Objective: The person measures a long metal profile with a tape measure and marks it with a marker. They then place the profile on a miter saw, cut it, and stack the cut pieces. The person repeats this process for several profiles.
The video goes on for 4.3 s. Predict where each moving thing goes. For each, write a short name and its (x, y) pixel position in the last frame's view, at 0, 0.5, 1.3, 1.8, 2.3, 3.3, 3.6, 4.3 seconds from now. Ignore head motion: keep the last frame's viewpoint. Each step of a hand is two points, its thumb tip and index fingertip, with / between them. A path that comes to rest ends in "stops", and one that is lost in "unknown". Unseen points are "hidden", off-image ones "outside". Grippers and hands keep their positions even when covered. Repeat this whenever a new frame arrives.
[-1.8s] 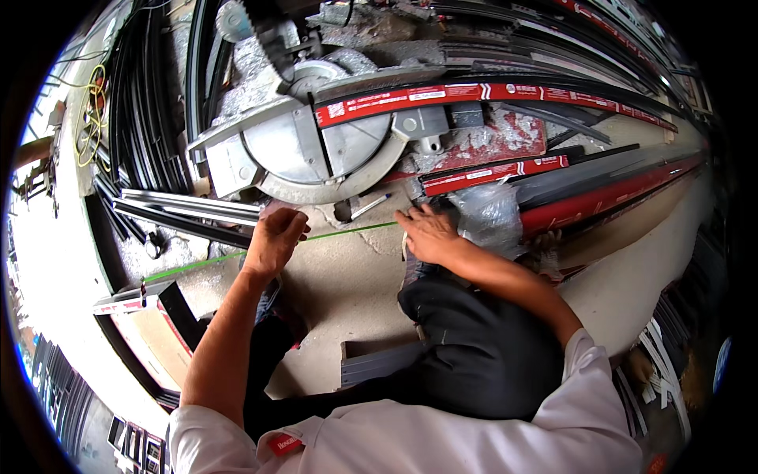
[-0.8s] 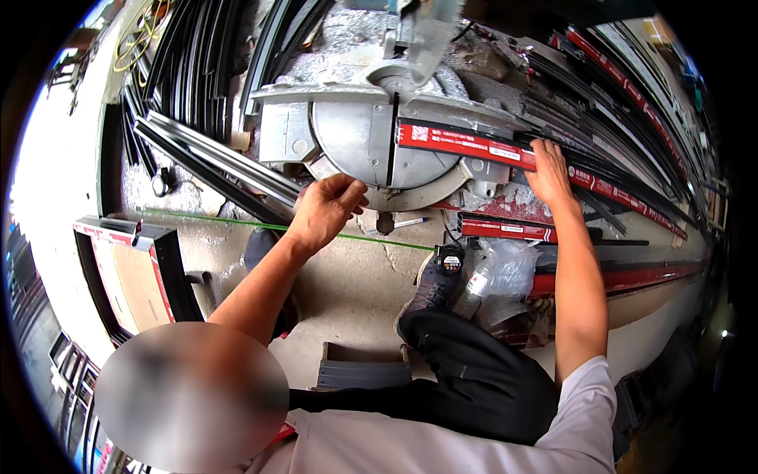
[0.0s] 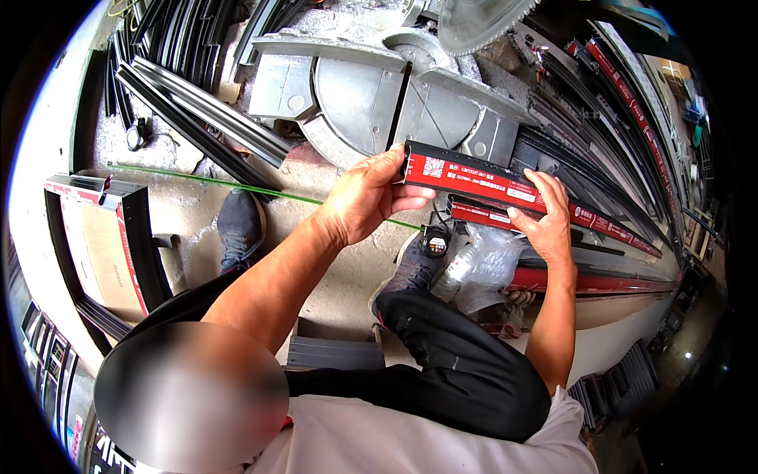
long black metal profile with red label film: (539, 198) (539, 198) (537, 195) (536, 195) (537, 194) (516, 170) (524, 168) (443, 118)
left hand: (397, 145)/(423, 160) (402, 143)/(428, 159) (406, 142)/(431, 157) (405, 140)/(431, 157) (403, 138)/(430, 155) (329, 106)/(334, 112) (241, 101)/(256, 96) (180, 72)/(178, 56)
right hand: (512, 210)/(530, 172) (513, 205)/(526, 172) (514, 204)/(529, 171) (514, 203)/(528, 170) (514, 202)/(528, 169) (573, 195)/(564, 200) (562, 181)/(551, 180) (558, 173)/(553, 167)

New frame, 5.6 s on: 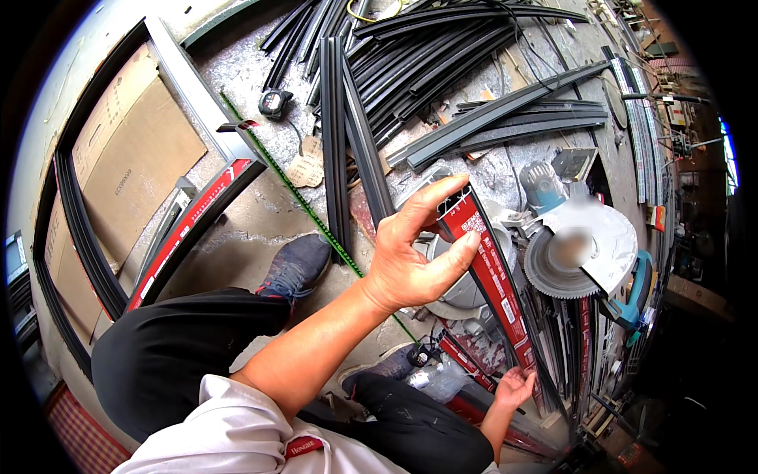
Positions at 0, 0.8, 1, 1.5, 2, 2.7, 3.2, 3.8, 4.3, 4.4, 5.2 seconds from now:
long black metal profile with red label film: (507, 302) (475, 288) (463, 275) (454, 265) (437, 240) (434, 231) (445, 236) stops
tape measure with green blade: (420, 354) (420, 354) (420, 354) (420, 354) (419, 351) (430, 360) (499, 356) (485, 352) (480, 353) (481, 352) (487, 353)
short dark gray metal profile: (362, 136) (362, 136) (362, 136) (362, 136) (362, 136) (362, 136) (362, 136) (362, 136) (351, 157) (349, 156) (414, 163)
left hand: (473, 241)/(459, 176) (421, 175)/(392, 136) (411, 175)/(404, 174) (389, 151)/(385, 156) (351, 101)/(350, 109) (376, 153)/(368, 160) (456, 266)/(456, 224) (380, 195)/(362, 179) (365, 209)/(333, 189) (357, 214)/(331, 198) (401, 180)/(418, 173)
right hand: (536, 372)/(531, 371) (519, 349)/(518, 342) (505, 327)/(502, 321) (477, 311)/(469, 305) (399, 355)/(417, 339) (420, 360)/(427, 346) (493, 356)/(498, 340) (478, 352)/(484, 337) (473, 353)/(477, 338) (474, 352)/(478, 337) (479, 354)/(484, 337)

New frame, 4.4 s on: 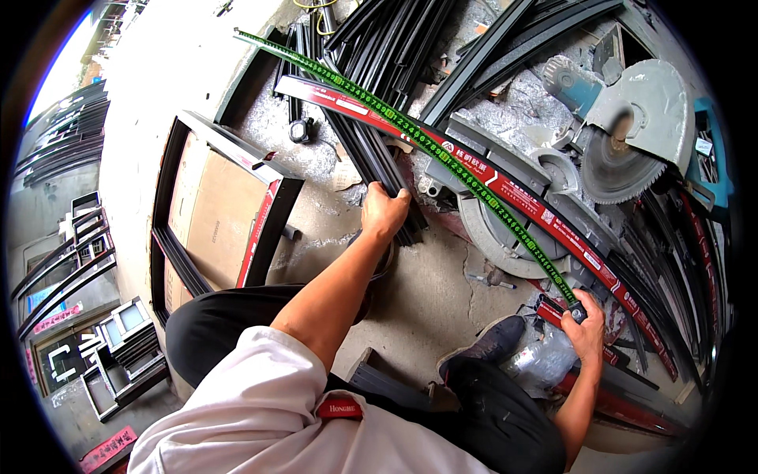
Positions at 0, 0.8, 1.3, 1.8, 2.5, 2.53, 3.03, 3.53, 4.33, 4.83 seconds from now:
long black metal profile with red label film: (503, 186) (498, 184) (495, 181) (489, 175) (490, 166) (490, 166) (485, 168) (498, 177) (525, 197) (477, 160)
tape measure with green blade: (578, 312) (586, 312) (591, 312) (609, 299) (617, 296) (617, 296) (616, 292) (613, 288) (610, 280) (610, 279)
short dark gray metal profile: (371, 145) (362, 118) stops
left hand: (404, 192)/(381, 187) (425, 144)/(437, 131) (415, 135)/(425, 127) (406, 146)/(416, 112) (426, 162)/(453, 121) (424, 160)/(450, 120) (413, 146)/(427, 121) (403, 144)/(422, 121) (406, 135)/(420, 118) (414, 141)/(420, 124)
right hand: (570, 314)/(573, 294) (577, 314)/(581, 292) (583, 314)/(587, 292) (602, 303)/(605, 280) (611, 300)/(613, 281) (610, 300)/(612, 281) (609, 297)/(610, 278) (607, 296)/(608, 274) (603, 277)/(605, 273) (606, 274)/(607, 270)

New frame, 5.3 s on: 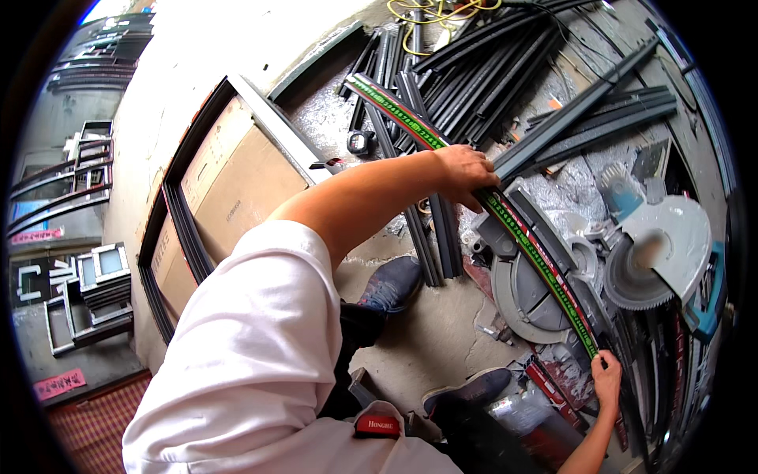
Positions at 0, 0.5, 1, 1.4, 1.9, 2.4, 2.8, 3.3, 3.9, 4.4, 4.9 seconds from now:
long black metal profile with red label film: (515, 225) (520, 231) (524, 228) (523, 226) (515, 230) (525, 240) (537, 252) (542, 264) (543, 266) (545, 269) (547, 272)
tape measure with green blade: (602, 361) (607, 366) (608, 368) (612, 366) (609, 366) (600, 361) (595, 354) (581, 330) (578, 323) stops
left hand: (477, 210)/(493, 183) (482, 208)/(489, 191) (483, 205)/(486, 191) (480, 204)/(491, 188) (473, 200)/(480, 180) (462, 196)/(478, 174) (454, 190)/(475, 167) (421, 167)/(445, 148) (417, 160)/(443, 140) (420, 161)/(442, 140) (421, 164)/(451, 134)
right hand: (598, 358)/(599, 355) (600, 363)/(601, 363) (603, 361)/(603, 361) (605, 363)/(606, 360) (604, 361)/(608, 356) (596, 358)/(598, 354) (590, 350)/(592, 347) (578, 324)/(580, 324) (575, 320)/(579, 320) stops

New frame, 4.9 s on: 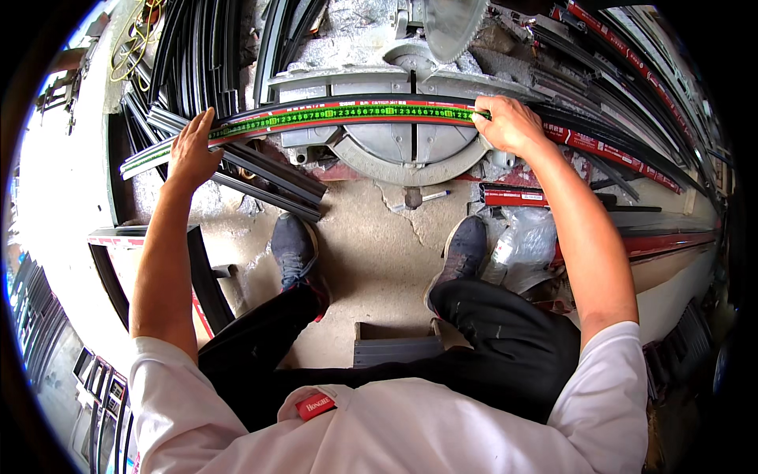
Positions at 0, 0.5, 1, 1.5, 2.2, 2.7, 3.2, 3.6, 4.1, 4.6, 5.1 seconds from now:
long black metal profile with red label film: (397, 105) (394, 107) (384, 107) (388, 106) (372, 105) stops
tape measure with green blade: (484, 115) (485, 114) (487, 116) (489, 114) (487, 153) (487, 153) (487, 153) (487, 153) (487, 153) hidden hidden
white marker with blue end: (434, 196) (434, 196) (434, 196) (434, 196) (434, 196) (434, 195) (438, 211) (450, 169) (431, 141) (440, 91) (430, 88)
translucent marker cap: hidden hidden hidden hidden hidden hidden hidden (412, 165) (402, 153) stops
left hand: (215, 151)/(210, 107) (347, 140)/(347, 104) (394, 151)/(388, 103) stops
right hand: (475, 118)/(479, 112) (477, 117)/(480, 111) (478, 116)/(484, 112) (478, 116)/(484, 110) (449, 202)/(451, 194) (425, 191)/(429, 204) (441, 203)/(444, 212) (458, 163)/(462, 163) (411, 143)/(417, 142) (409, 92)/(412, 89) (397, 95)/(403, 91)

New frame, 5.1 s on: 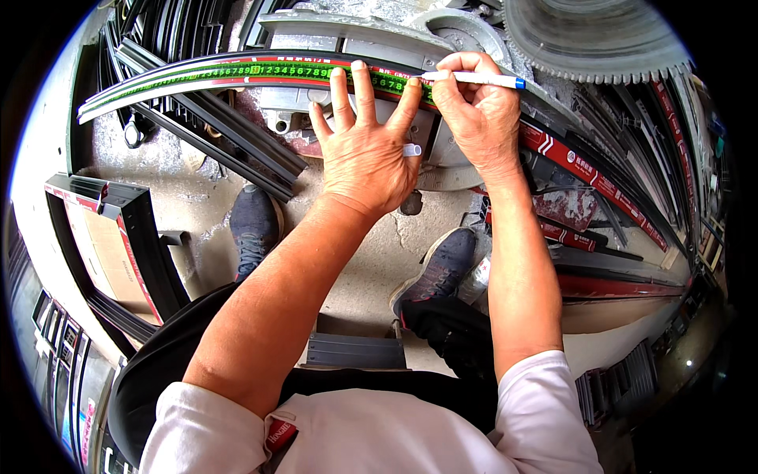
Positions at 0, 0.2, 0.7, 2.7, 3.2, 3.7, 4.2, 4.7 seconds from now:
white marker with blue end: (474, 78) (471, 78) (468, 77) (462, 77) (462, 76) (463, 76) (475, 79) (495, 150)
right hand: (432, 75)/(441, 72) (431, 77)/(440, 72) (429, 77)/(438, 74) (425, 76)/(434, 73) (426, 75)/(435, 72) (426, 74)/(434, 71) (437, 72)/(443, 69) (460, 144)/(468, 144)

